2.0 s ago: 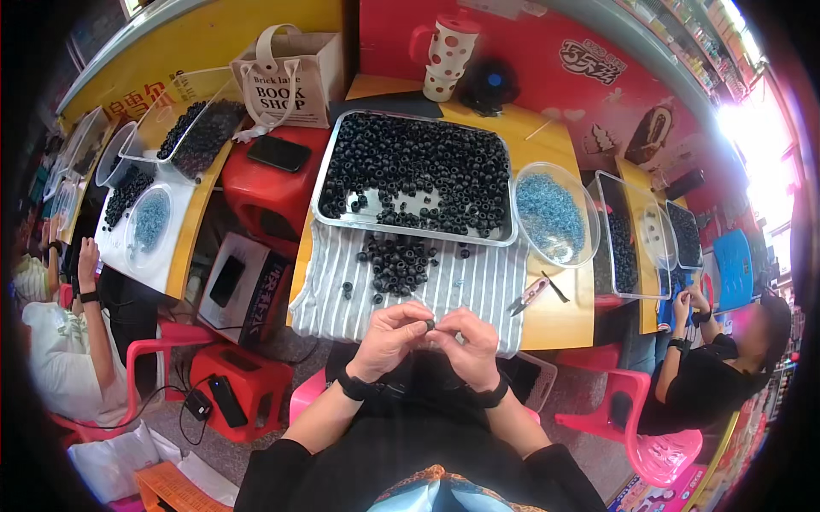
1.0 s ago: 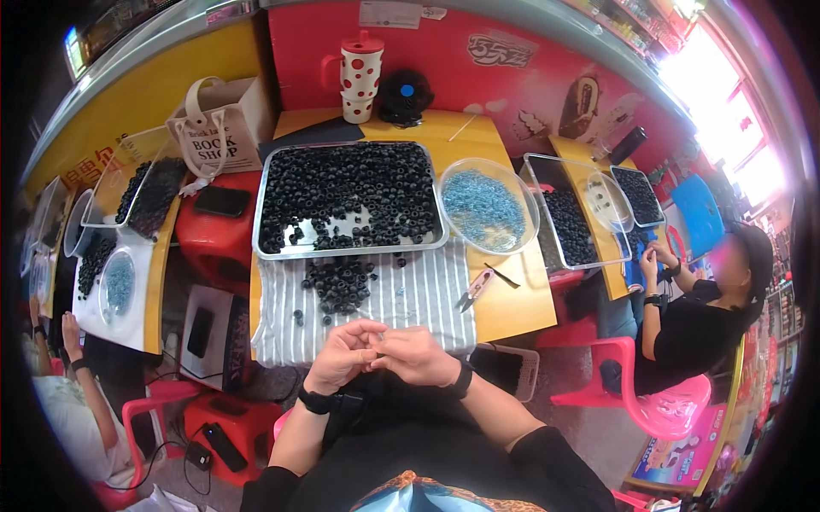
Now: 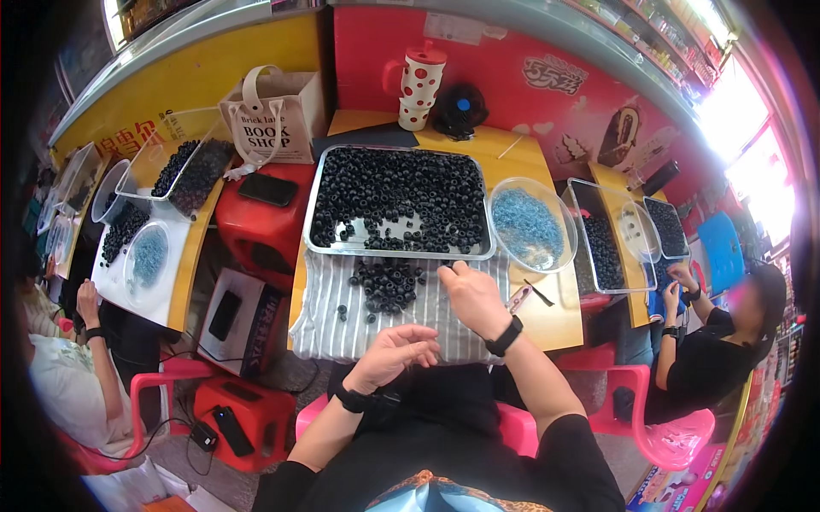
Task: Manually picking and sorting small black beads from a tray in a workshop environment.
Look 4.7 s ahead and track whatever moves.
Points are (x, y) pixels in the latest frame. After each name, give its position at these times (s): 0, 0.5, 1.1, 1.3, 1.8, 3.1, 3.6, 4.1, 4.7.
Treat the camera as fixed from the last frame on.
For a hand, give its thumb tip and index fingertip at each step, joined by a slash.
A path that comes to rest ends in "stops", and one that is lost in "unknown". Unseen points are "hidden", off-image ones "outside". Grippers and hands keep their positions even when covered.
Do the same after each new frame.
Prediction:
small black bead: (448, 265) (432, 334) (423, 326) (423, 328) (426, 329) (415, 323) (420, 328) (422, 330) (422, 337)
left hand: (423, 345)/(436, 333) (426, 336)/(436, 326) (412, 321)/(423, 317) (413, 321)/(425, 318) (416, 322)/(424, 319) (408, 319)/(417, 312) (409, 320)/(417, 319) (413, 323)/(418, 321) (415, 330)/(419, 307)
right hand: (454, 286)/(448, 280) (439, 336)/(439, 332) (449, 328)/(450, 323) (450, 330)/(450, 324) (431, 334)/(432, 329) (424, 286)/(430, 281) (428, 335)/(431, 331) (425, 339)/(427, 329) (421, 346)/(417, 337)

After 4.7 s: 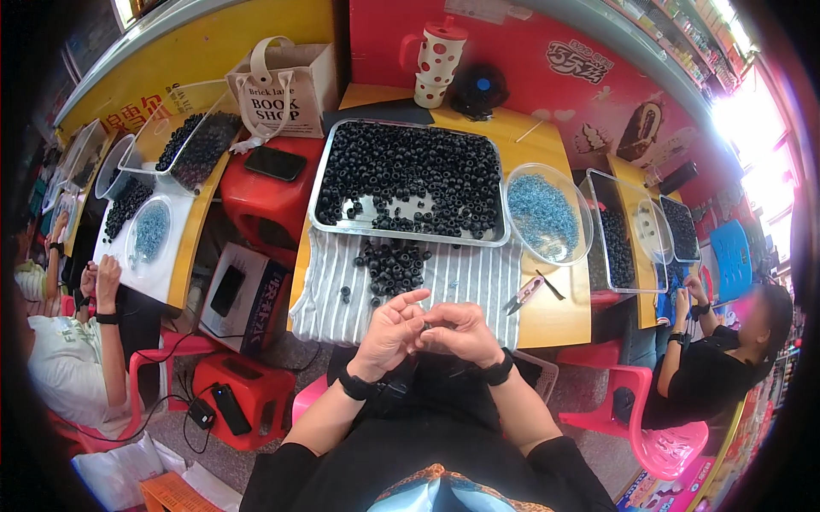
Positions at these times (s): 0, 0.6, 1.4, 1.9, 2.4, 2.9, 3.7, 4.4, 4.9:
pink-handled thread snips: (524, 293) (524, 293) (524, 293) (524, 293) (524, 293) (519, 294) (448, 324) (514, 290) (528, 298)
small black bead: (427, 325) (576, 270) hidden hidden hidden hidden hidden hidden hidden
small black bead: hidden hidden (421, 284) (433, 307) (439, 315) (431, 315) (430, 317) (430, 316) (436, 299)
left hand: (419, 317)/(425, 292) (419, 319)/(431, 306) (424, 324)/(431, 323) (422, 315)/(432, 299) (431, 320)/(436, 309) (427, 321)/(432, 308) (423, 319)/(428, 307) (422, 319)/(430, 309) (439, 305)/(437, 290)
right hand: (425, 334)/(421, 325) (571, 279)/(577, 270) (421, 290)/(421, 276) (439, 314)/(432, 304) (448, 319)/(445, 316) (532, 299)/(521, 287) (443, 327)/(442, 315) (507, 293)/(513, 285) (460, 285)/(461, 280)

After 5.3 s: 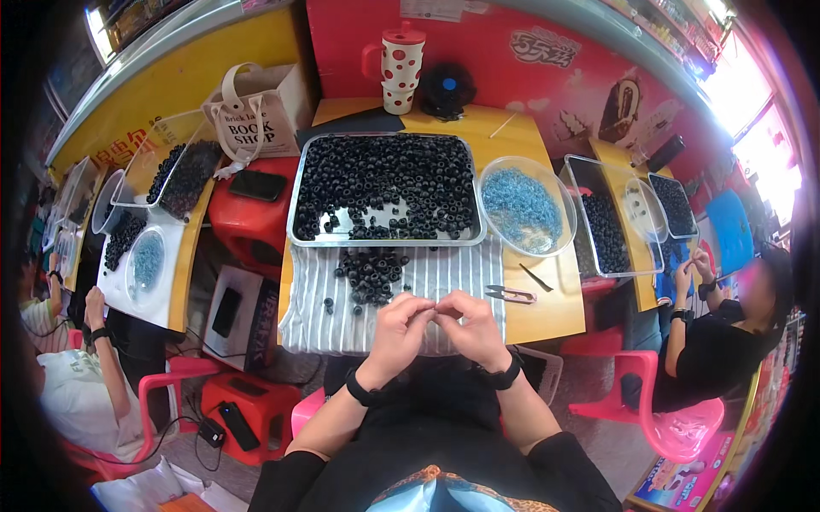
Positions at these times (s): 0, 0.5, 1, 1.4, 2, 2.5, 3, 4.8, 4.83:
small black bead: (433, 310) (435, 311) (427, 307) (421, 304) (412, 300) stops
left hand: (430, 312)/(434, 302) (428, 308)/(433, 311) (431, 298)/(434, 300) (436, 309)/(440, 303) (437, 331)/(438, 326) (435, 324)/(440, 329) (437, 322)/(440, 328) (415, 375)/(416, 372) (415, 373)/(416, 370)
right hand: (439, 317)/(439, 310) (440, 316)/(442, 311) (449, 308)/(452, 305) (444, 310)/(446, 305) (449, 330)/(448, 327) (447, 337)/(447, 333) (446, 335)/(449, 330) (480, 355)/(477, 354) (479, 357)/(476, 356)

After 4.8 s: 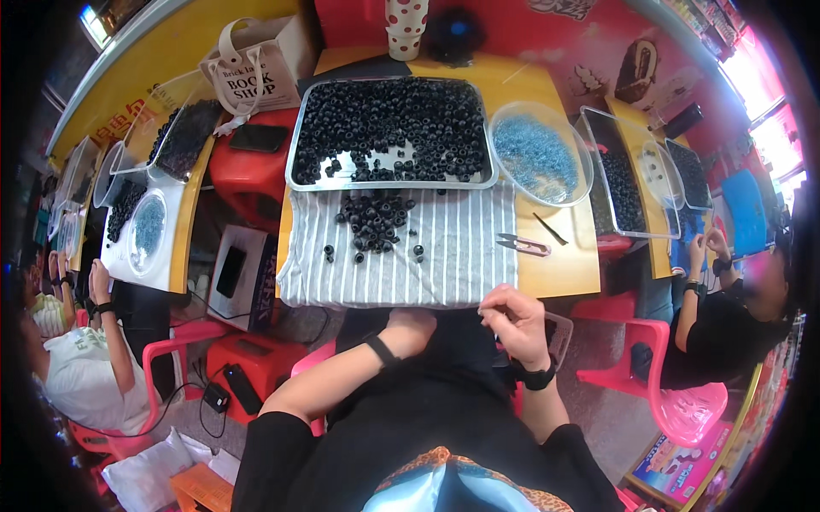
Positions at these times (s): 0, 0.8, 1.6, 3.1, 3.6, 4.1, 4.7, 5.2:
small black bead: (418, 250) hidden (413, 255) (431, 265) (432, 269) (430, 271) (422, 278) hidden
left hand: (421, 329)/(422, 325) (451, 260)/(450, 249) (416, 262)/(417, 251) (422, 270)/(431, 257) (423, 270)/(432, 257) (425, 271)/(435, 261) (414, 274)/(420, 239) (429, 279)/(443, 264)
right hand: (489, 312)/(486, 310) (495, 299)/(493, 297) (461, 289)/(459, 285) (449, 271)/(446, 263) (441, 276)/(441, 270) (438, 276)/(439, 271) (425, 283)/(417, 269) (552, 240)/(554, 227)

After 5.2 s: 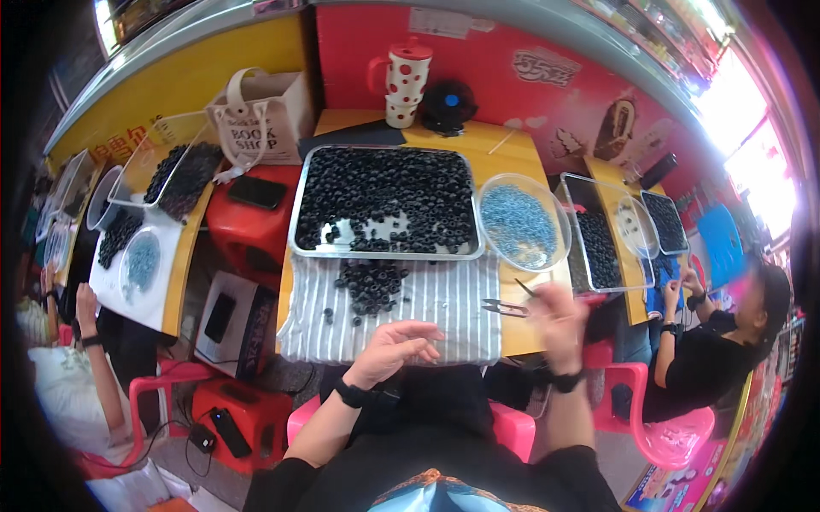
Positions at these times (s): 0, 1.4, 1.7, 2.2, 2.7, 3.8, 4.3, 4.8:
small black bead: hidden (415, 326) (421, 334) (416, 334) (412, 337) (414, 332) (415, 339) (476, 316)
left hand: (421, 340)/(433, 326) (410, 324)/(426, 313) (414, 334)/(420, 324) (408, 331)/(415, 322) (405, 340)/(411, 326) (406, 336)/(411, 323) (409, 339)/(415, 312) (414, 341)/(424, 327)
right hand: (533, 303)/(535, 292) (430, 336)/(418, 319) (453, 311)/(451, 301) (423, 340)/(424, 335) (421, 304)/(421, 300) (419, 341)/(421, 335) (416, 348)/(411, 336) (480, 321)/(480, 311)

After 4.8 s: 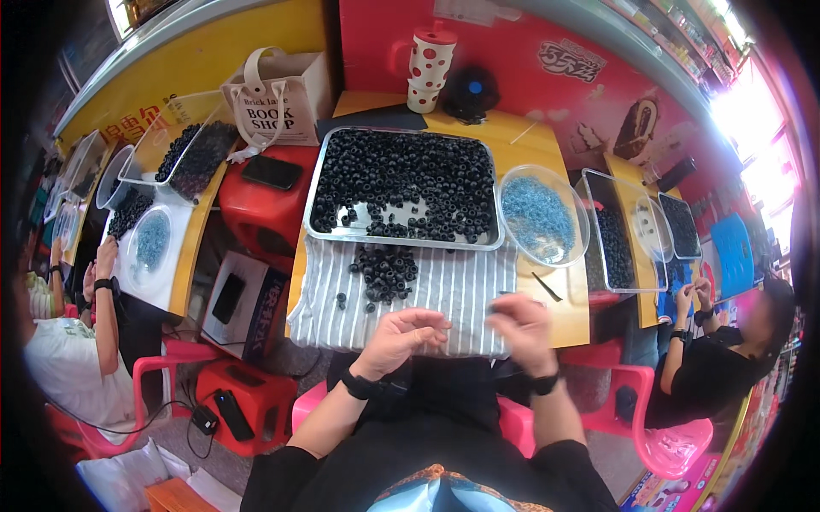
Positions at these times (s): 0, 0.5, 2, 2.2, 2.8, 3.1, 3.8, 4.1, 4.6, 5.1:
small black bead: hidden hidden (429, 323) (429, 325) (421, 321) (414, 320) (414, 317) (414, 318) (412, 319) (423, 323)
left hand: (428, 331)/(439, 317) (414, 331)/(421, 335) (420, 323)/(433, 315) (419, 323)/(429, 316) (411, 320)/(419, 312) (408, 319)/(418, 310) (405, 318)/(415, 310) (403, 316)/(413, 310) (402, 316)/(412, 309) (416, 323)/(426, 313)
right hand: (497, 314)/(498, 304) (491, 302)/(493, 283) (466, 322)/(465, 316) (443, 325)/(442, 319) (432, 312)/(431, 307) (427, 332)/(419, 319) (420, 294)/(419, 291) (428, 295)/(431, 293) (427, 306)/(429, 300) (430, 330)/(431, 327)

